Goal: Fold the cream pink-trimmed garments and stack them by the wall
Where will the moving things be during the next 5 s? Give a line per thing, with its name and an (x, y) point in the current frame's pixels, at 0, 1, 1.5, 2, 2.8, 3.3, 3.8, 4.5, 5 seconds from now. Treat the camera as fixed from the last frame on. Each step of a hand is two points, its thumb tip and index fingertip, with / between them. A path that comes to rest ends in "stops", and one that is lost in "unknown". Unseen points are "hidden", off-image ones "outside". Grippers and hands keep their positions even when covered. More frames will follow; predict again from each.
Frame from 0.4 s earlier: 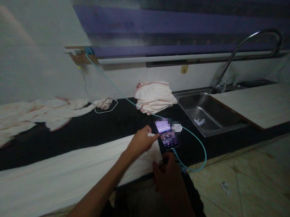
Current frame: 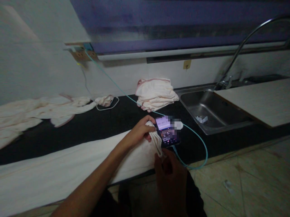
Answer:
long cream pink-trimmed pants: (75, 170) (58, 173) (45, 178) (32, 184) (72, 169) (85, 162) (87, 164) (70, 167) (69, 167)
right hand: (158, 155)/(159, 152) (100, 195)/(92, 177) unknown

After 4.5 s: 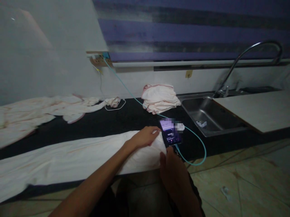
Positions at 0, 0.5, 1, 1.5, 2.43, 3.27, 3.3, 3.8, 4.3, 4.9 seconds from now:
long cream pink-trimmed pants: (84, 159) (88, 159) (76, 165) (41, 190) (25, 186) (38, 180) (39, 180) (35, 184) (54, 164) (73, 159)
left hand: (161, 132)/(161, 134) (164, 135)/(156, 133) (162, 127)/(157, 131) (162, 118)/(160, 118) (104, 128)/(106, 123) (96, 149)/(95, 136) (96, 150)/(95, 136) unknown
right hand: (162, 154)/(163, 155) (155, 157)/(159, 150) (162, 150)/(162, 151) (159, 148)/(171, 136) (138, 160)/(136, 147) (135, 163)/(127, 156) (134, 165)/(127, 156) (110, 151)/(117, 136) (122, 147)/(127, 134) (158, 152)/(162, 150)

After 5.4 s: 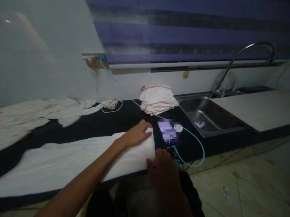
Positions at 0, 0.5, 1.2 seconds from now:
long cream pink-trimmed pants: (79, 160) (93, 155) (95, 154)
left hand: (151, 133)/(153, 129) (141, 140)/(153, 130) (136, 140)/(145, 140)

